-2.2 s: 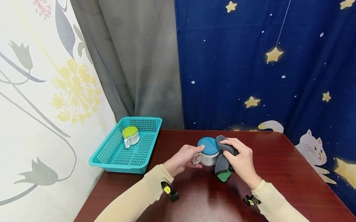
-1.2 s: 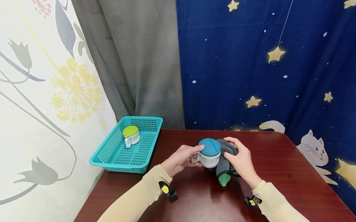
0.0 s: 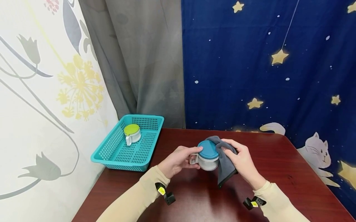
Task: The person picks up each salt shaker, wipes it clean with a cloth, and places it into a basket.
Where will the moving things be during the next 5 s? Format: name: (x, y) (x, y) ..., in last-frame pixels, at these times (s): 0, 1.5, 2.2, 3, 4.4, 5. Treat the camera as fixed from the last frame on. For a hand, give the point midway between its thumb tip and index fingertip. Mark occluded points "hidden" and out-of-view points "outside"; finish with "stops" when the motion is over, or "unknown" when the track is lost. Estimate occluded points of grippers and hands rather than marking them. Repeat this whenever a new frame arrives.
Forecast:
salt shaker with blue lid: (208, 155) (211, 164) (211, 163) (213, 168) (209, 157) (209, 150)
gray and green cloth: (225, 162) (231, 162) (227, 175) (233, 165) (224, 172) (221, 166)
left hand: (198, 152) (202, 159) (201, 156) (205, 160) (199, 150) (199, 146)
right hand: (218, 145) (219, 145) (214, 155) (217, 148) (213, 148) (218, 146)

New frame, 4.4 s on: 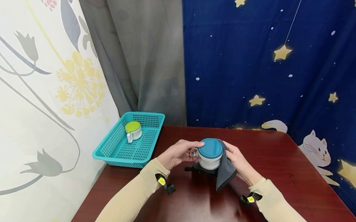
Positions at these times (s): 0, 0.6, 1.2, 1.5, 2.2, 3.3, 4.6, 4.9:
salt shaker with blue lid: (210, 154) (210, 147) (205, 146) (205, 144) (210, 152) (210, 154) stops
gray and green cloth: (225, 169) (222, 163) (219, 160) (217, 164) (228, 160) (227, 159) stops
left hand: (200, 147) (200, 144) (197, 147) (199, 149) (199, 153) (201, 156) stops
right hand: (214, 146) (219, 143) (211, 145) (206, 149) (217, 141) (215, 141) (212, 139) (213, 137)

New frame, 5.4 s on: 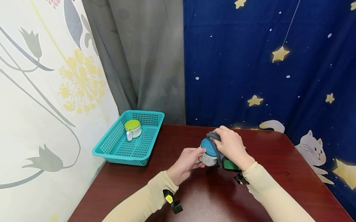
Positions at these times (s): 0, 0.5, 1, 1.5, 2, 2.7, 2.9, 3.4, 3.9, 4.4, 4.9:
salt shaker with blue lid: (209, 152) (206, 157) (206, 148) (202, 142) (195, 132) (175, 121) (165, 116) (151, 117) (148, 123) (148, 129) (148, 130)
gray and green cloth: (222, 157) (215, 156) (219, 151) (216, 148) (209, 149) (222, 142) (229, 140) (249, 142) (268, 145) (281, 159) (283, 173)
left hand: (202, 154) (201, 154) (197, 149) (193, 143) (186, 134) (165, 122) (155, 117) (141, 117) (139, 121) (138, 127) (139, 129)
right hand: (208, 138) (200, 142) (206, 132) (208, 130) (203, 131) (218, 128) (228, 126) (248, 126) (265, 131) (276, 139) (274, 155)

